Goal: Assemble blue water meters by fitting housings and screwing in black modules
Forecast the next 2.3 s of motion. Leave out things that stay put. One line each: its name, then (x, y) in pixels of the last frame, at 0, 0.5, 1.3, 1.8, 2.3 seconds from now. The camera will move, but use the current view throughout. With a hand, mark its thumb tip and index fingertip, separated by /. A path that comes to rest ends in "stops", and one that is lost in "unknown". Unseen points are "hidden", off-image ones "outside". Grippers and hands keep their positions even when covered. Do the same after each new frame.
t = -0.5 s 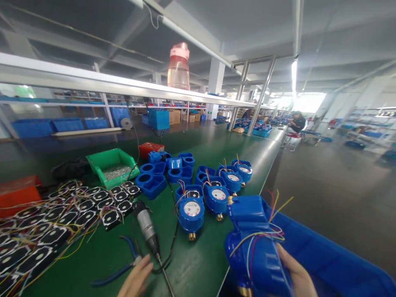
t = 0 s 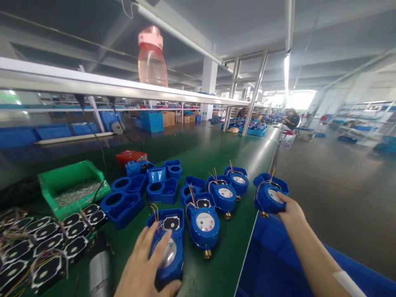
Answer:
blue water meter: (270, 195) (261, 186) (249, 175) (241, 171) (234, 165)
blue water meter: (166, 246) (172, 233) (175, 213) (177, 209) (177, 198)
blue water meter: (203, 221) (203, 221) (206, 214) (206, 208) (203, 197)
blue water meter: (223, 193) (223, 193) (223, 193) (224, 190) (219, 182)
blue water meter: (237, 180) (237, 180) (233, 180) (227, 175) (221, 169)
left hand: (164, 270)/(169, 233) (177, 245)/(177, 221) (203, 230)/(195, 209) (203, 222)/(197, 204) (202, 209)/(194, 194)

